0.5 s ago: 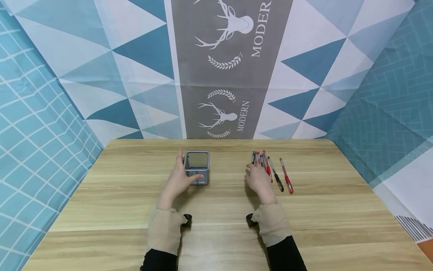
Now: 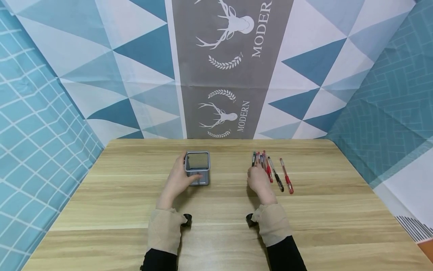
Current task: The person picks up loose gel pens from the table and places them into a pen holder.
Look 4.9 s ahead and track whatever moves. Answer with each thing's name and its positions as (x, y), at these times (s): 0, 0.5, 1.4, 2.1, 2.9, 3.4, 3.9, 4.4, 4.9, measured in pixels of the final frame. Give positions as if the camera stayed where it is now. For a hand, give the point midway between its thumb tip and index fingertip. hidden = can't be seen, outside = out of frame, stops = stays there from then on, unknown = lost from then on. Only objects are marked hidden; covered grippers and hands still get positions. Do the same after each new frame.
black gel pen: (254, 163) (251, 164) (249, 166) (248, 166) (255, 158) (254, 151) (245, 150) (232, 152) (220, 156)
right hand: (246, 176) (244, 178) (243, 181) (251, 172) (259, 155) (257, 146) (250, 144) (240, 148) (226, 153)

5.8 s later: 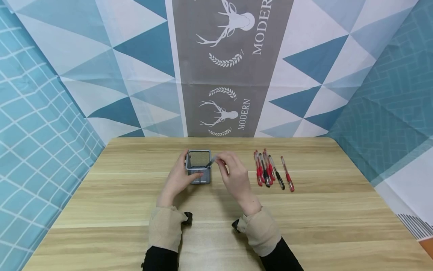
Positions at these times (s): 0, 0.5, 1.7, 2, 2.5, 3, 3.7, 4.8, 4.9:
right hand: (213, 159) (207, 165) (205, 167) (205, 168) (222, 158) (240, 164) (256, 173) (251, 178) (251, 179)

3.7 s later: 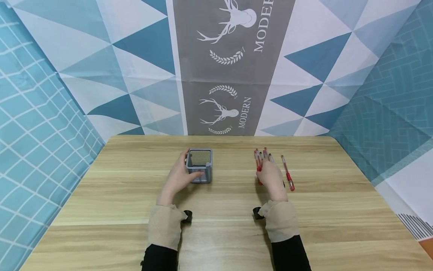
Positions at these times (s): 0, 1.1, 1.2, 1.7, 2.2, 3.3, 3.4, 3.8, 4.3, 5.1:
red gel pen: (258, 166) (257, 166) (256, 167) (254, 168) (252, 167) (257, 153) (255, 152) (245, 151) (232, 150) (207, 160)
right hand: (257, 172) (251, 177) (251, 178) (250, 182) (252, 181) (256, 151) (256, 148) (245, 144) (234, 144) (207, 157)

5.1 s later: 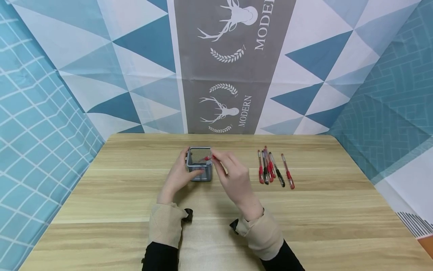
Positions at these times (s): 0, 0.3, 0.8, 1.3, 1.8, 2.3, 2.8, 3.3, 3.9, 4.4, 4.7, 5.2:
right hand: (208, 155) (203, 159) (200, 163) (197, 165) (199, 165) (200, 165) (199, 165) (207, 160) (225, 154) (238, 151) (244, 156) (248, 164)

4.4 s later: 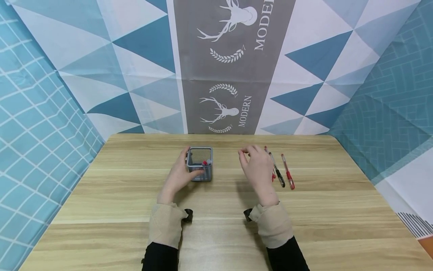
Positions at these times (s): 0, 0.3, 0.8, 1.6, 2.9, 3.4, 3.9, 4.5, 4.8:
right hand: (237, 151) (244, 156) (248, 164) (255, 168) (253, 171) (253, 174) (253, 176) (256, 176) (256, 174)

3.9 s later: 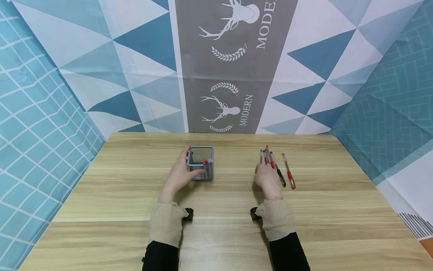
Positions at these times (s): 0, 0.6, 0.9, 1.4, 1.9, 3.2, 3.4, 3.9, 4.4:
red gel pen: (261, 160) (262, 161) (262, 161) (262, 161) (262, 160) (263, 161) (264, 162) (260, 159) (252, 156)
right hand: (254, 176) (257, 176) (257, 174) (260, 172) (263, 164) (266, 151) (265, 150) (260, 145) (253, 144)

